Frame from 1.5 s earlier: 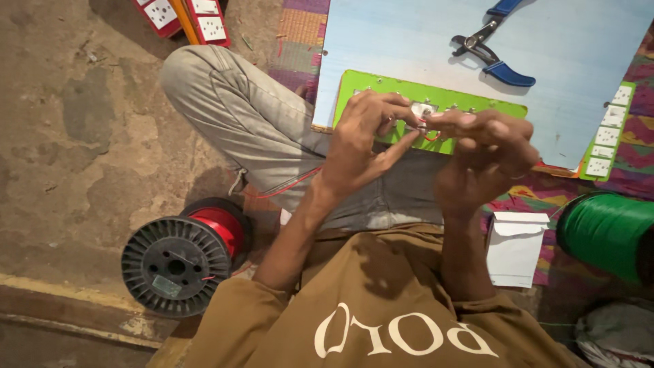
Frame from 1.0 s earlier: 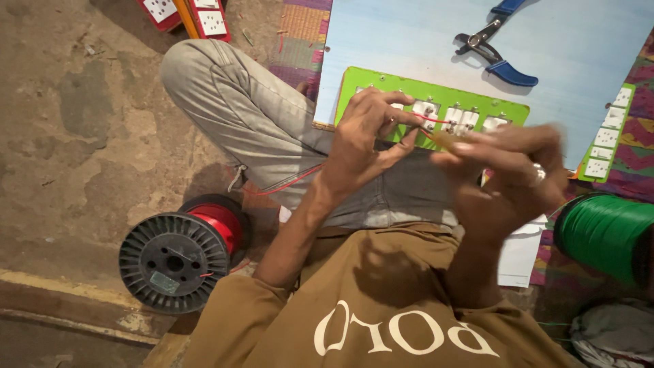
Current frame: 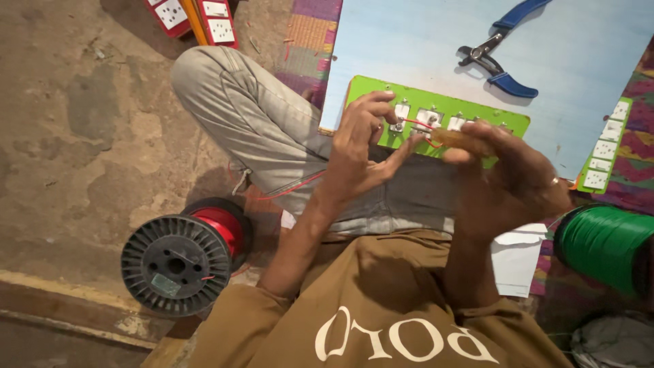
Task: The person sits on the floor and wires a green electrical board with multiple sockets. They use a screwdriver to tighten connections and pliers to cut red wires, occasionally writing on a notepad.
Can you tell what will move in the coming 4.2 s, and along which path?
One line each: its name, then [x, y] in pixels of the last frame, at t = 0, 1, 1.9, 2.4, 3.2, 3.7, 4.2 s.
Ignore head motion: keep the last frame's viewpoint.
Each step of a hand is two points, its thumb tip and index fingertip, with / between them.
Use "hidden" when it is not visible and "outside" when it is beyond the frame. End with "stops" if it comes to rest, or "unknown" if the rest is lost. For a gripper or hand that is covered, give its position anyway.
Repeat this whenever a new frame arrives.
amber-handled screwdriver: [452, 139] [415, 130] [419, 130] [423, 134] [420, 140] [452, 93] [452, 93]
blue-handled pliers: [494, 56] [494, 56] [494, 56] [494, 56] [494, 56] [494, 57] [629, 115]
green socket board: [435, 123] [434, 118] [432, 116] [415, 116] [435, 119] [434, 128] [436, 128]
long red wire: [304, 182] [297, 178] [303, 172] [300, 175] [303, 172] [304, 179] [274, 165]
left hand: [413, 136]/[385, 129] [374, 143]/[382, 125] [403, 132]/[399, 108] [401, 132]/[389, 118] [402, 138]/[390, 112] [405, 129]/[397, 105] [350, 139]/[361, 114]
right hand: [463, 142]/[493, 123] [435, 135]/[426, 137] [415, 143]/[430, 131] [423, 145]/[432, 129] [428, 149]/[437, 135] [491, 48]/[496, 26] [627, 139]/[588, 112]

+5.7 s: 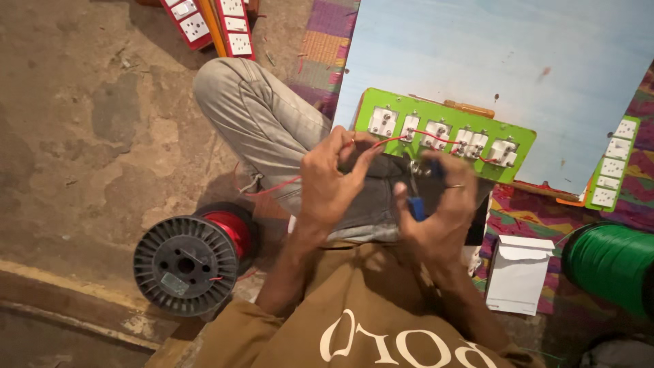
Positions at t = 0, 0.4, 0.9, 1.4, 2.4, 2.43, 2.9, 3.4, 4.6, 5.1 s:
amber-handled screwdriver: [458, 105] [458, 105] [458, 105] [477, 103] [406, 138] [404, 136] [411, 152] [415, 164] hidden [412, 140]
blue-handled pliers: [421, 182] [442, 174] [503, 157] [487, 52] stops
long red wire: [288, 183] [302, 191] [310, 194] [289, 189] [281, 193] [281, 193] [275, 195] [283, 195] [277, 195] [275, 196]
left hand: [373, 146]/[363, 141] [412, 154]/[408, 131] [439, 158]/[399, 132] [386, 135]/[363, 132] [385, 130]/[360, 125] [385, 130]/[361, 125] [394, 125]/[360, 118] [375, 125]/[365, 115] [382, 136]/[370, 117] [388, 138]/[369, 118]
right hand: [402, 186]/[427, 158] [429, 177]/[451, 151] [467, 157]/[491, 136] [487, 99]/[501, 91] [419, 127]/[420, 111] [418, 126]/[419, 110] [454, 130]/[466, 112] [397, 142]/[404, 137] [413, 135]/[439, 94] [419, 130]/[434, 117]

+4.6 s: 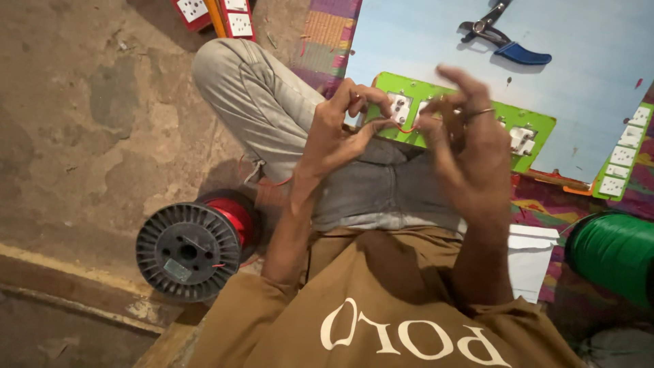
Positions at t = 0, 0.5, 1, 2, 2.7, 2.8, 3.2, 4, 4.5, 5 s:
amber-handled screwdriver: hidden [418, 124] [479, 146] [577, 181] [569, 190] [562, 193] [574, 184] [563, 188] [579, 179] [578, 170]
long red wire: [278, 183] [276, 184] [283, 184] [373, 201] [380, 199] [383, 199] [387, 208] [379, 212] [378, 173] [376, 174]
left hand: [385, 122]/[374, 102] [391, 124]/[373, 104] [366, 124]/[371, 115] [530, 167]/[524, 151] [522, 166]/[529, 161] [526, 168]/[531, 161] [509, 180]/[519, 167] [497, 178]/[518, 161] [526, 164]/[528, 153] [522, 167]/[526, 149]
right hand: [418, 120]/[446, 77] [424, 115]/[441, 100] [396, 134]/[404, 119] [615, 189]/[634, 177] [569, 196]/[595, 195] [584, 196]/[605, 195] [601, 196]/[621, 190] [592, 201]/[600, 199] [620, 179]/[634, 172] [603, 178]/[610, 169]

